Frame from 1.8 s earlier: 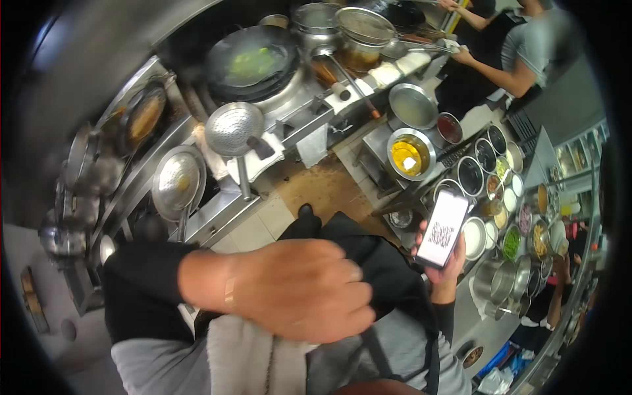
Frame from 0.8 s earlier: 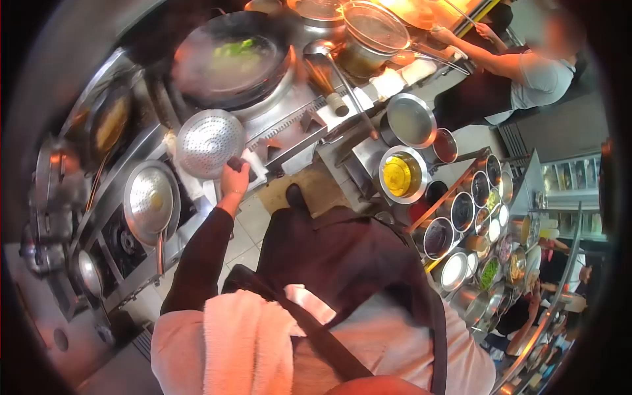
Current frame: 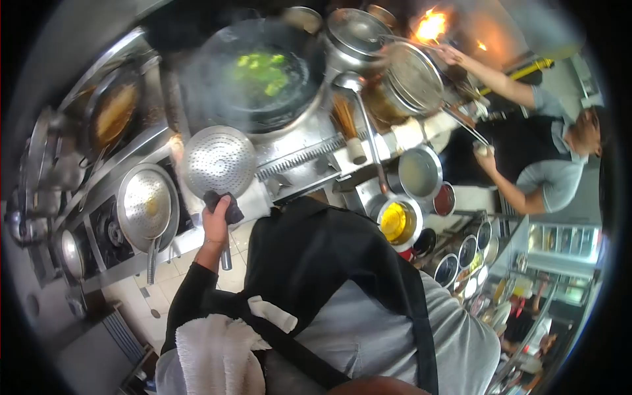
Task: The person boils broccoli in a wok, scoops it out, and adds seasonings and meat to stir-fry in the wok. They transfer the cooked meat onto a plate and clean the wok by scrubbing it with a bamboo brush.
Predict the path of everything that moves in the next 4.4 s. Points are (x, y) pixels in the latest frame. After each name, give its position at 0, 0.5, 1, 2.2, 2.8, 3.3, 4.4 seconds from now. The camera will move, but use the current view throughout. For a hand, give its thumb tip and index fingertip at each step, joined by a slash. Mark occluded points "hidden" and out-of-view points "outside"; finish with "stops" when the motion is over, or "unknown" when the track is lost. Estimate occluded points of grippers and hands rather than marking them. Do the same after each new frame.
dark cloth: (225, 206) (242, 157) (220, 242) (230, 245) (187, 258) (194, 269) (204, 245)
long metal ladle: (364, 118) (365, 117) (337, 68) (286, 121) (298, 71) (308, 97) (290, 92)
broccoli florets: (261, 72) (261, 72) (261, 72) (259, 88) (224, 173) stops
left hand: (226, 198)/(227, 195) (238, 143)/(249, 157) (221, 231)/(224, 231) (232, 243)/(235, 241) (182, 255)/(187, 247) (190, 265)/(197, 256) (204, 239)/(210, 236)
right hand: (383, 274)/(388, 268) (382, 182)/(391, 173) (370, 129)/(370, 100) (327, 181)/(319, 150) (322, 117)/(311, 89) (338, 144)/(327, 117) (323, 146)/(313, 116)

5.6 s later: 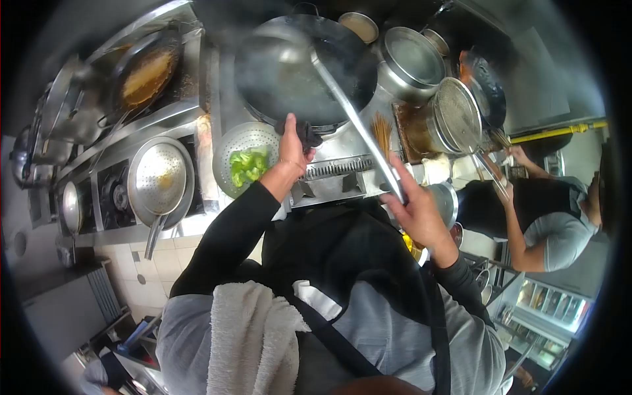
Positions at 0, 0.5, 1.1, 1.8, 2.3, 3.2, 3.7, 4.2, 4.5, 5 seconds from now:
dark cloth: (304, 135) (295, 139) (269, 142) (260, 126) (299, 145) (340, 393) outside outside outside (354, 337)
long metal ladle: (338, 99) (440, 216) (410, 290) (421, 283) (410, 131) outside outside outside outside outside
large black wok: (306, 73) (313, 75) (326, 85) (324, 84) (320, 81) (329, 119) stops
left hand: (289, 114)/(309, 129) (297, 127)/(296, 134) (274, 131)/(275, 135) (271, 134)/(269, 135) (300, 121)/(303, 138) outside outside outside outside (357, 345)/(356, 334)
right hand: (388, 199)/(389, 157) (417, 272)/(432, 258) (393, 307)/(404, 301) (399, 321)/(412, 306) (394, 200)/(416, 174) outside outside outside outside outside

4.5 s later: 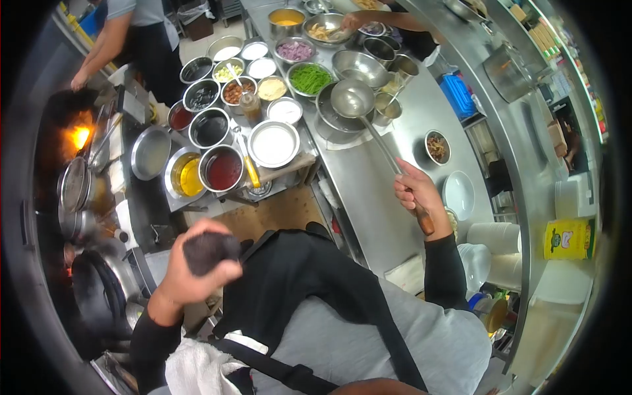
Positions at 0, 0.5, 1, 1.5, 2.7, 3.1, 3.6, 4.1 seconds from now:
dark cloth: (211, 253) (192, 266) (106, 301) (107, 300) (269, 172) (270, 172) (273, 172) (235, 227)
long metal ladle: (378, 140) (302, 145) (97, 272) (89, 272) (307, 167) (307, 172) (309, 177) (303, 177)
left hand: (242, 269)/(228, 240) (197, 263)/(194, 261) (109, 302)/(100, 300) (110, 298)/(99, 296) (277, 178)/(270, 166) (277, 177)/(269, 164) (277, 177)/(267, 162) (245, 229)/(246, 226)
right hand: (399, 179)/(396, 161) (363, 212)/(356, 173) (117, 276)/(112, 262) (122, 274)/(111, 267) (338, 219)/(333, 189) (339, 224)/(335, 194) stops

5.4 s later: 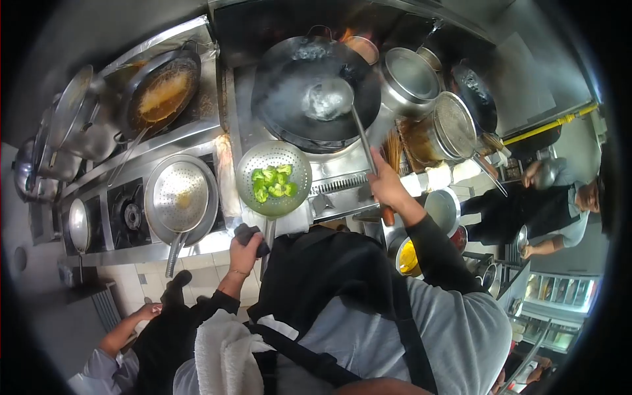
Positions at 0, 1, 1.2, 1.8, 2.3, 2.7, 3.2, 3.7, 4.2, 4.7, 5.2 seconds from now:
perforated metal strainer: (274, 178) (244, 148) (252, 118) (289, 68) (266, 175) stops
dark cloth: (251, 239) (266, 246) (274, 210) (298, 163) (275, 245) (296, 170) (320, 146) (318, 184) (318, 192) (325, 202) (325, 173)
long metal ladle: (357, 128) (370, 114) (358, 114) (397, 108) (360, 114) (363, 116) (382, 142) (371, 126) (371, 131) (379, 141) (391, 135)
large black wok: (316, 92) (316, 92) (316, 92) (316, 92) (316, 92) (316, 92) (320, 96) (318, 114) (319, 120) (318, 123) (322, 110)
broccoli florets: (274, 183) (260, 156) (273, 125) (359, 101) (345, 107) (339, 88) (339, 92) (343, 73) (349, 83) (348, 90) (339, 88)
left hand: (259, 233)/(260, 234) (275, 239)/(282, 238) (284, 205)/(289, 208) (300, 170)/(288, 156) (279, 239)/(280, 237) (292, 154)/(300, 166) (329, 141)/(330, 145) (325, 181)/(323, 177) (323, 184)/(324, 183) (323, 189)/(327, 188) (323, 159)/(326, 166)
right hand: (371, 176)/(372, 149) (372, 158)/(377, 133) (371, 131)/(361, 117) (420, 158)/(416, 134) (391, 164)/(384, 137) (403, 165)/(390, 139) (412, 195)/(408, 166) (403, 177)/(396, 150) (408, 178)/(399, 152) (425, 181)/(414, 156) (424, 184)/(414, 157)

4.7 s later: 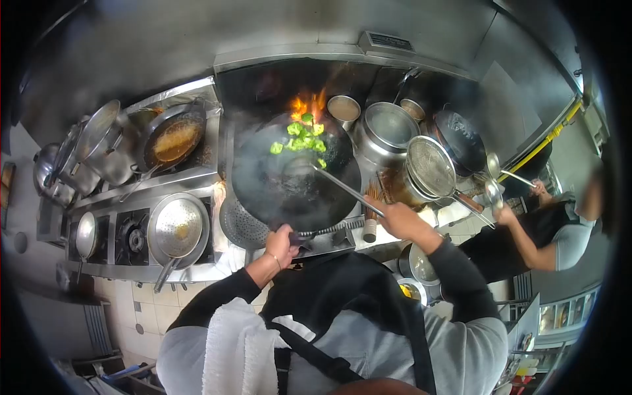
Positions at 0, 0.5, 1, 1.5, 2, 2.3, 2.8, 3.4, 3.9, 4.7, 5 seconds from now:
dark cloth: (291, 237) (289, 210) (296, 229) (295, 219) (284, 233) (281, 211) (316, 279) (359, 349) outside outside outside
long metal ladle: (336, 182) (343, 175) (341, 170) (333, 182) (338, 183) (306, 167) (363, 204) outside outside outside outside
large black wok: (295, 173) (299, 162) (296, 168) (296, 181) (289, 167) (289, 165) (302, 147) stops
broccoli florets: (301, 138) (291, 136) (301, 140) (296, 159) (311, 161) (290, 143) (343, 146) outside outside stops
left hand: (289, 225)/(293, 225) (287, 199)/(289, 204) (305, 227)/(300, 223) (295, 208)/(299, 214) (288, 228)/(291, 225) (282, 203)/(280, 212) (302, 182)/(302, 188) (378, 347)/(372, 346) outside outside outside
right hand: (383, 216)/(370, 193) (376, 216)/(369, 193) (370, 180)/(362, 175) (370, 197)/(356, 186) (365, 197)/(358, 185) (323, 184)/(320, 175) (380, 258)/(378, 230) outside outside outside outside

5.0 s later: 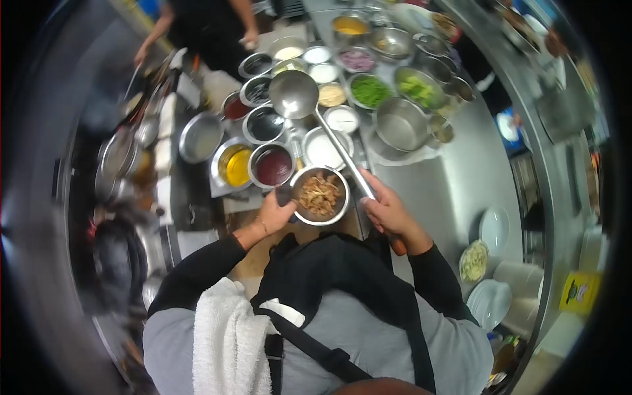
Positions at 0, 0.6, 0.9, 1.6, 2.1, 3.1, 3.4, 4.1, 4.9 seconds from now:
dark cloth: (283, 197) (219, 235) (213, 224) (193, 211) (163, 263) (130, 290) (116, 280) (108, 272) hidden
long metal ladle: (329, 133) (291, 178) (289, 185) (205, 179) (203, 142) (137, 193) (106, 237) (96, 252) (154, 212)
small steel bowl: (320, 196) (234, 217) (227, 209) (199, 196) (165, 237) (120, 265) (109, 265) (104, 258) (110, 261)
brown meat pieces: (319, 196) (234, 218) (226, 210) (197, 197) (164, 234) (119, 264) (109, 265) hidden hidden
left hand: (296, 203)/(293, 194) (226, 233)/(226, 232) (218, 221)/(219, 220) (198, 209)/(199, 208) (167, 254)/(169, 254) (128, 279)/(131, 280) (115, 274)/(114, 279) (109, 268)/(110, 272) (116, 274)/(117, 275)
right hand: (365, 202)/(360, 174) (335, 226)/(324, 195) (326, 239)/(322, 209) (232, 219)/(232, 194) (217, 152)/(212, 142) (156, 188)/(154, 185) (122, 233)/(119, 229) (118, 255)/(106, 247) (195, 239)/(194, 238)

